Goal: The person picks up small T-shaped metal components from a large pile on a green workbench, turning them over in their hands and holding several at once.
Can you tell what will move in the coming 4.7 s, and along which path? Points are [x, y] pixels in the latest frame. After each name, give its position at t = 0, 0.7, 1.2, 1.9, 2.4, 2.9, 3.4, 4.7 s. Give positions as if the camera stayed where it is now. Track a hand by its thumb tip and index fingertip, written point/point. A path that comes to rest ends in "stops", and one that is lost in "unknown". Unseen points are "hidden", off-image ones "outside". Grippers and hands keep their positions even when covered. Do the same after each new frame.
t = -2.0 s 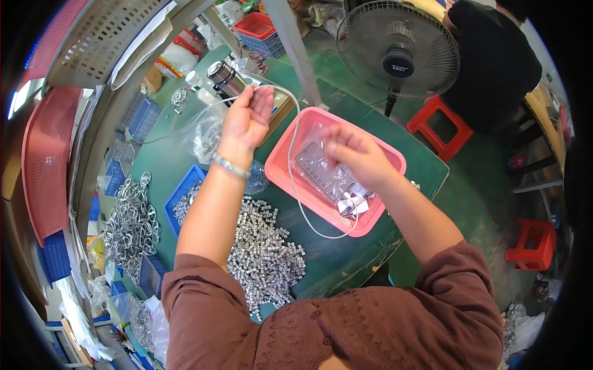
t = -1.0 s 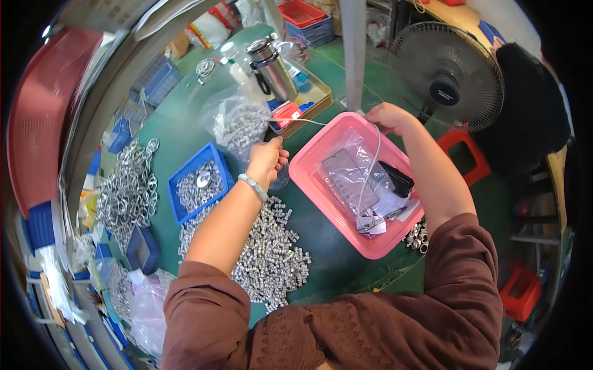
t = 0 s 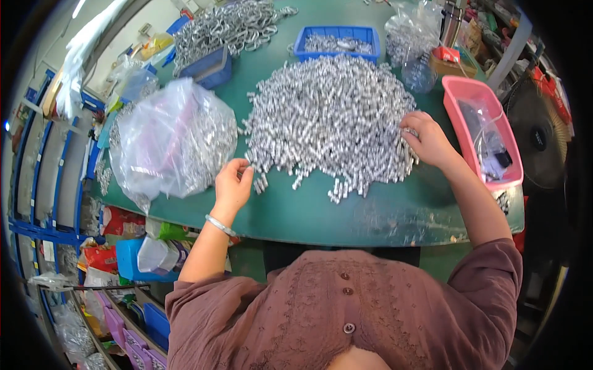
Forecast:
handful of small metal components: hidden hidden hidden hidden [338, 178] [322, 200] [320, 196] [307, 203]
left hand: [251, 167]/[247, 162] [297, 199]/[302, 188] [290, 199]/[294, 193] [281, 197]/[284, 191] [284, 196]/[284, 188] [316, 208]/[319, 195] [317, 201]/[323, 189] [317, 199]/[321, 194]
right hand: [407, 135]/[404, 127] [344, 199]/[335, 185] [339, 202]/[333, 191] [324, 191]/[328, 185] [344, 180]/[341, 176] [332, 201]/[327, 187] [335, 202]/[333, 178] [338, 193]/[343, 184]

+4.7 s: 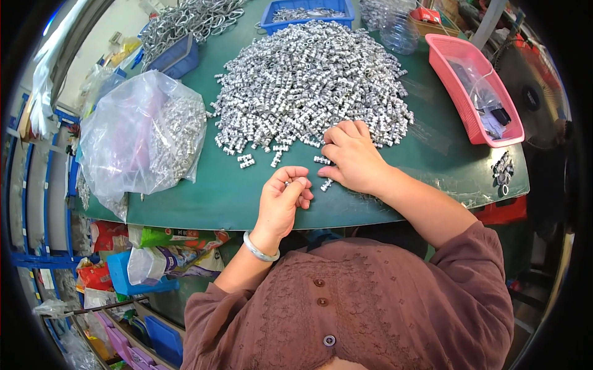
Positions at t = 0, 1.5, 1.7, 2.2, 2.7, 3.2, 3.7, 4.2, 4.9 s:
handful of small metal components: [290, 184] [298, 181] [298, 182] [308, 184] [301, 186] [311, 196] [310, 196] [261, 246] hidden
small T-shaped metal component: [322, 160] [324, 172] [324, 173] [311, 169] hidden hidden hidden hidden hidden
small T-shaped metal component: hidden hidden hidden hidden hidden hidden [333, 167] [314, 173] [314, 173]
left hand: [302, 178]/[306, 172] [287, 171]/[295, 159] [313, 175]/[317, 168] [304, 167]/[311, 169] [294, 172]/[303, 167] [313, 176]/[319, 175] [313, 177]/[319, 175] [283, 248]/[282, 247] [273, 292]/[280, 282]
right hand: [326, 169]/[330, 157] [335, 177]/[336, 168] [335, 178]/[335, 168] [345, 160]/[343, 150] [343, 173]/[342, 162] [348, 164]/[344, 162] [345, 173]/[347, 170] [375, 230]/[369, 228] [404, 269]/[398, 266]

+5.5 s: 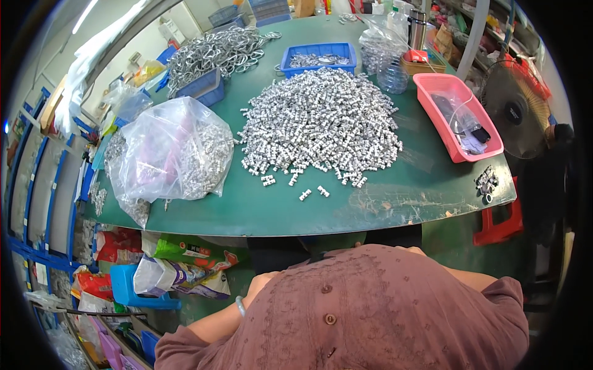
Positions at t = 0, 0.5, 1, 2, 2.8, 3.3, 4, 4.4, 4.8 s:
handful of small metal components: hidden hidden hidden hidden [308, 200] [318, 194] [320, 201] [322, 199] [329, 205]
small T-shaped metal component: [323, 191] [323, 191] [323, 191] [323, 191] [329, 188] [336, 183] [324, 185] hidden hidden
left hand: [287, 291]/[289, 282] [262, 330]/[258, 326] [258, 339]/[255, 336] [307, 243]/[308, 246] [325, 195]/[324, 182] [336, 189]/[337, 178] [317, 183]/[325, 182] [316, 186]/[325, 180] [328, 185]/[333, 186]
right hand: [393, 271]/[386, 259] [412, 284]/[407, 275] [420, 294]/[413, 288] [390, 244]/[388, 242] [336, 185]/[334, 190] [343, 183]/[336, 182] [353, 172]/[351, 168] [349, 180]/[348, 175] [341, 191]/[335, 180]

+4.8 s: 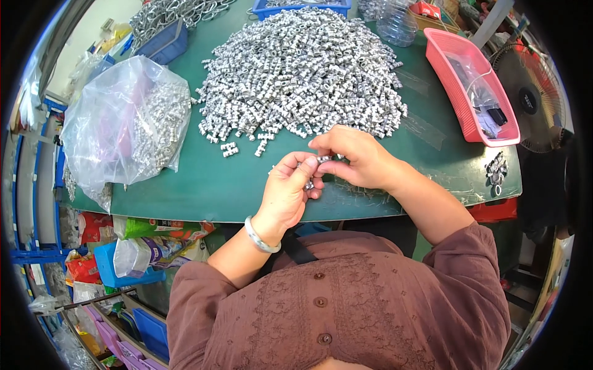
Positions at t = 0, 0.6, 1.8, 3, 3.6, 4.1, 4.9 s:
handful of small metal components: [309, 184] [305, 182] [299, 181] [298, 178] [298, 176] [306, 183] [303, 178]
small T-shaped metal component: hidden hidden [316, 143] [315, 162] hidden hidden hidden
small T-shaped metal component: hidden hidden hidden hidden [335, 151] [324, 152] [306, 157]
left hand: [308, 158]/[314, 158] [299, 154]/[314, 160] [292, 160]/[301, 158] [302, 162]/[307, 154] [286, 154]/[298, 156] [312, 163]/[316, 156] [297, 156]/[306, 157]
right hand: [325, 167]/[317, 152] [330, 158]/[328, 150] [321, 154]/[329, 143] [328, 160]/[327, 159] [341, 156]/[339, 147] [336, 143]/[327, 144] [348, 159]/[349, 153]

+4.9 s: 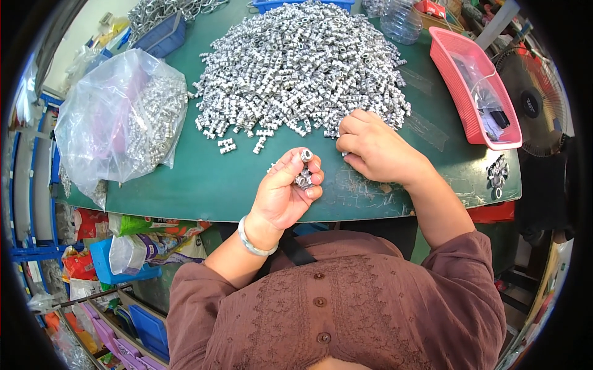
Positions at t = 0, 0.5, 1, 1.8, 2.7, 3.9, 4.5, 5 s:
small T-shaped metal component: hidden [328, 151] [328, 146] [301, 161] hidden hidden hidden hidden
small T-shaped metal component: hidden hidden hidden hidden hidden [329, 143] [321, 151] [308, 153]
left hand: [297, 155]/[306, 156] [307, 156]/[315, 152] [299, 148]/[319, 151] [292, 150]/[305, 154] [305, 154]/[313, 147] [290, 152]/[300, 146] [312, 164]/[314, 157] [296, 155]/[305, 149]
right hand: [349, 158]/[351, 152] [339, 147]/[332, 142] [339, 142]/[332, 138] [349, 134]/[353, 131] [335, 144]/[332, 139] [338, 144]/[339, 139] [331, 156]/[336, 149] [336, 151]/[334, 134]

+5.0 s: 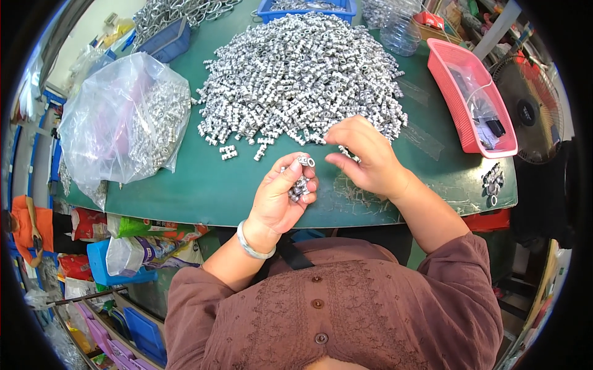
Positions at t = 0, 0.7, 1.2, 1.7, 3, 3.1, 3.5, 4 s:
handful of small metal components: [297, 188] [292, 189] [286, 187] [286, 180] [228, 182] [190, 186] [69, 163] hidden
small T-shaped metal component: hidden [316, 144] [316, 149] [313, 161] hidden hidden hidden hidden
left hand: [295, 162]/[303, 157] [287, 165]/[293, 159] [291, 167]/[293, 158] [308, 176]/[301, 162] [215, 159]/[228, 146] [174, 163]/[184, 145] [57, 149]/[58, 148] [93, 104]/[107, 101]
right hand: [333, 160]/[331, 143] [324, 146]/[328, 141] [330, 148]/[329, 146] [322, 162]/[319, 155] [345, 159]/[342, 158] [344, 159]/[341, 157] [344, 156]/[329, 147] [358, 159]/[354, 155]

